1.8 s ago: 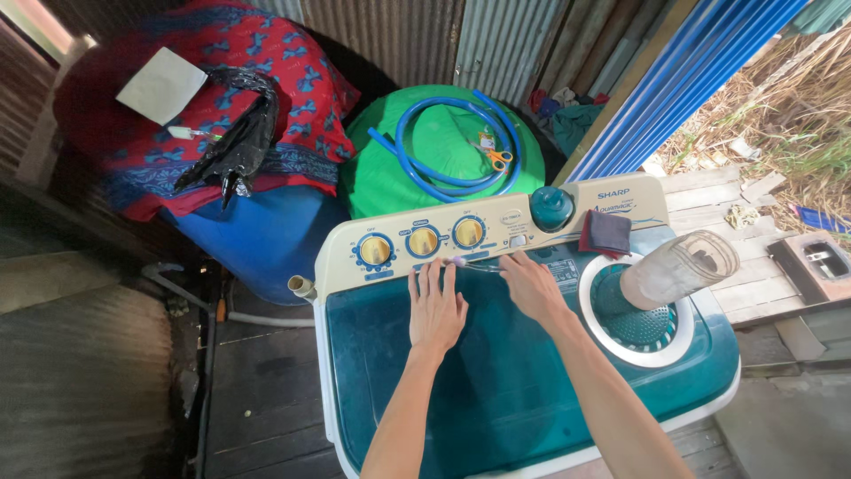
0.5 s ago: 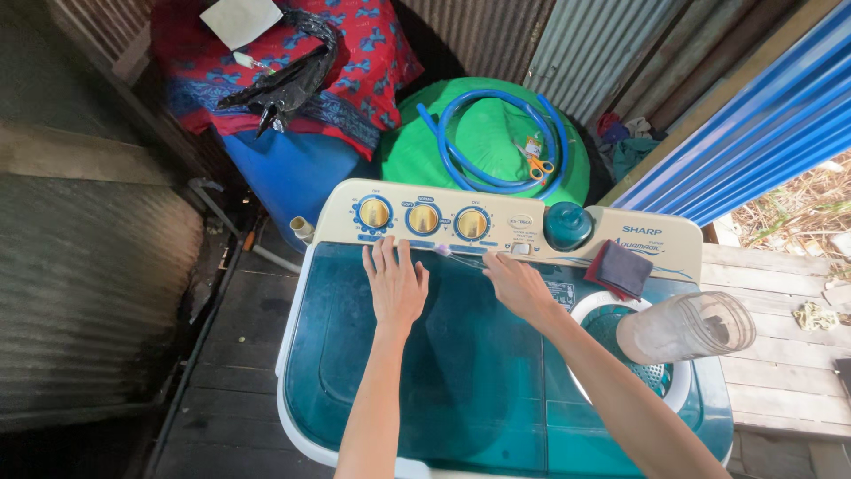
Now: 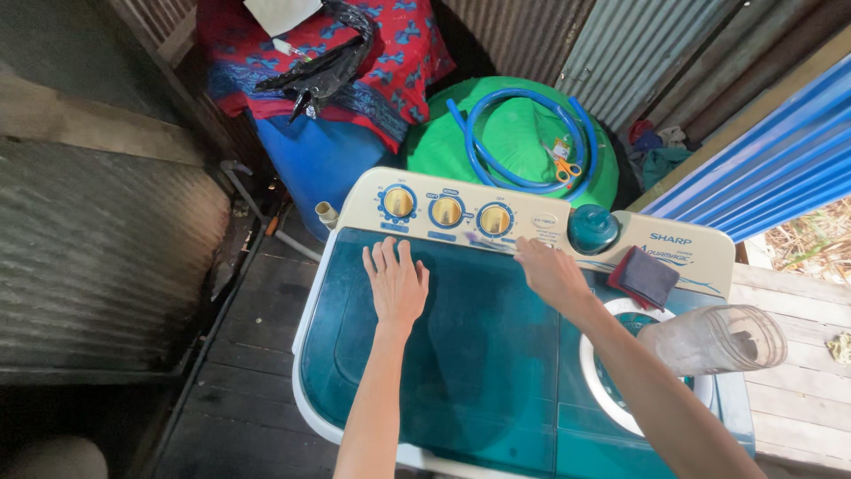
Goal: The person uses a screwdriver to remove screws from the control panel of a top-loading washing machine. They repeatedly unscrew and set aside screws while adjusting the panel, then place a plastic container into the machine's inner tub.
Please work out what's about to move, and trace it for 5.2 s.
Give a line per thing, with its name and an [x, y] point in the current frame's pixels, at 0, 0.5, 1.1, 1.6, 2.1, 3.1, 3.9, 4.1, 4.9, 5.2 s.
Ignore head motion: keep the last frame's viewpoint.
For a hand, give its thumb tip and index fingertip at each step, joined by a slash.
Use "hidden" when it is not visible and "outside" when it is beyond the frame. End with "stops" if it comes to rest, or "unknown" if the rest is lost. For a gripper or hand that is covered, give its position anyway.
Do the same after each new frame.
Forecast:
toothbrush with purple head: [497, 246] [463, 240] [450, 239] [439, 219] [431, 226] [400, 234] [377, 208] [367, 226] [391, 206] [394, 193]
left hand: [419, 262]/[404, 243] [413, 263]/[397, 247] [412, 261]/[396, 244] [409, 260]/[394, 244] [408, 259]/[392, 243] [364, 253]/[344, 237] [343, 249]/[324, 238] [337, 251]/[320, 239] [349, 249]/[330, 236] [351, 247]/[333, 235]
right hand: [518, 257]/[524, 250] [485, 254]/[491, 246] [472, 251]/[477, 243] [455, 240]/[464, 239] [454, 245]/[462, 239] [422, 244]/[430, 236] [396, 223]/[409, 222] [390, 231]/[403, 230] [408, 218]/[422, 217] [416, 210]/[426, 207]

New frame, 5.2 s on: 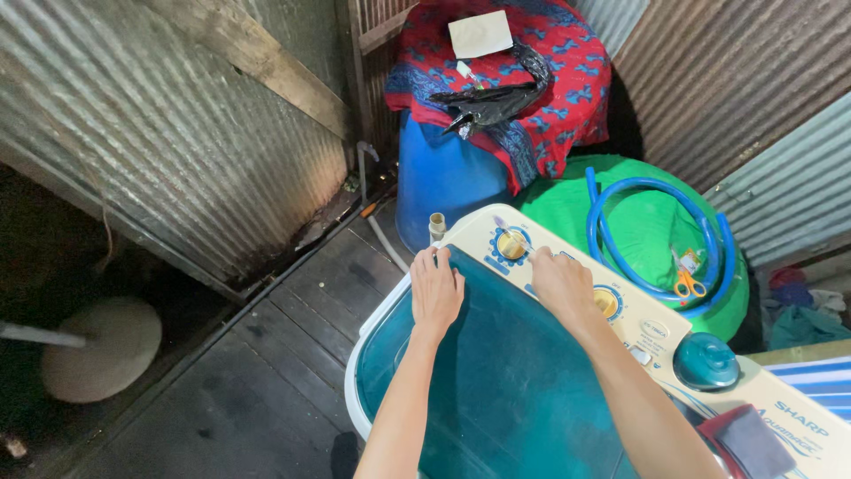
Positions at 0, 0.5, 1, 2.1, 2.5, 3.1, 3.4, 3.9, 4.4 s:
toothbrush with purple head: [517, 241] [511, 248] [497, 263] [580, 244] [551, 232] [557, 242] [573, 260] [541, 281] [532, 281]
left hand: [456, 269]/[447, 250] [463, 271]/[452, 249] [471, 271]/[459, 248] [504, 272]/[496, 246] [504, 271]/[494, 246] [498, 270]/[494, 242] [500, 275]/[499, 241] [491, 247]/[488, 215] [480, 256]/[490, 225]
right hand: [531, 267]/[540, 268] [533, 258]/[541, 261] [518, 263]/[527, 266] [603, 249]/[603, 254] [576, 239]/[577, 246] [581, 249]/[584, 254] [588, 274]/[590, 284] [536, 308]/[544, 304] [519, 305]/[534, 303]

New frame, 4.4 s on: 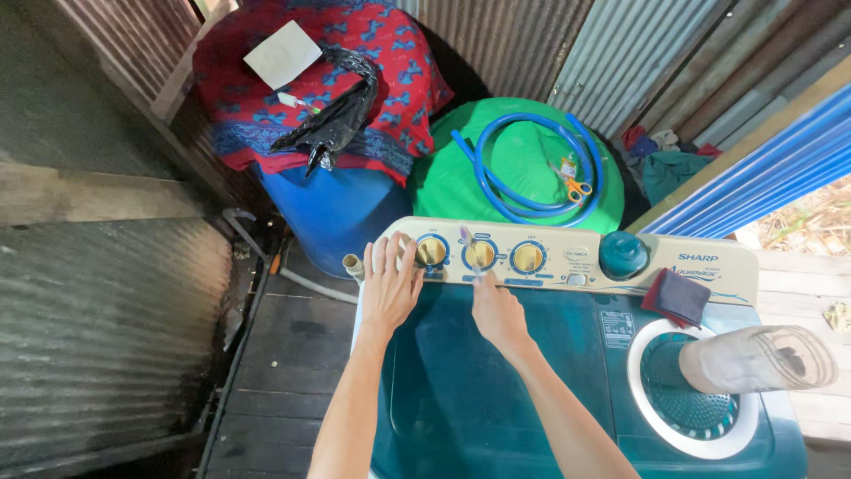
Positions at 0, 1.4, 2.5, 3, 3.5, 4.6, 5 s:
toothbrush with purple head: [475, 259] [454, 257] [454, 285] [483, 277] [472, 262] [541, 254] [551, 254]
left hand: [421, 271]/[412, 239] [409, 276]/[396, 250] [414, 273]/[401, 246] [421, 273]/[414, 246] [447, 269]/[442, 241] [489, 268]/[490, 240] [486, 268]/[486, 241]
right hand: [477, 287]/[487, 275] [467, 280]/[477, 277] [458, 303]/[467, 320] [483, 295]/[494, 306] [485, 279]/[492, 282] [534, 280]/[541, 292] [545, 283]/[553, 294]

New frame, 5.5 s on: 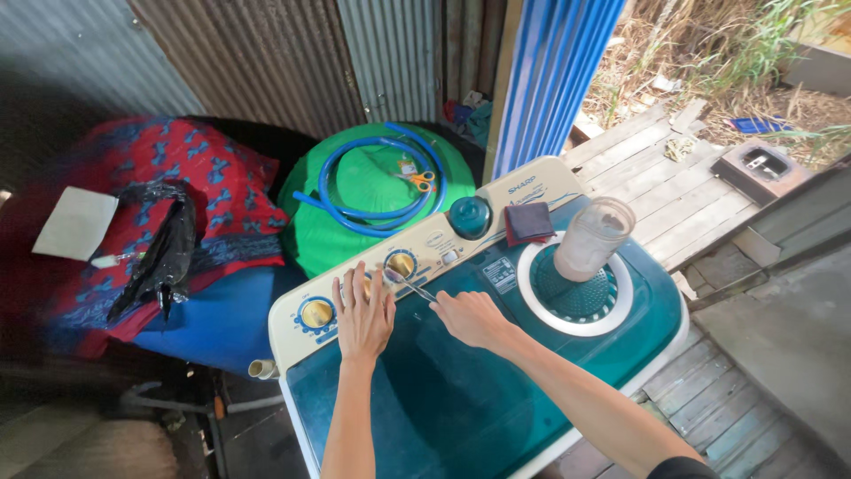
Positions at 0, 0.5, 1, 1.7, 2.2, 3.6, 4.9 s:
toothbrush with purple head: [416, 289] [554, 247] [687, 230] hidden hidden [687, 226] [668, 226]
left hand: [391, 295]/[377, 268] [518, 242]/[512, 211] [646, 249]/[611, 191] [648, 252]/[618, 201] [643, 253]/[615, 202] [646, 258]/[610, 207] [631, 266]/[585, 213]
right hand: [434, 305]/[450, 307] [567, 272]/[576, 278] [711, 245]/[716, 256] [652, 213]/[653, 210] [627, 214]/[636, 212] [721, 234]/[719, 224] [694, 246]/[681, 241]

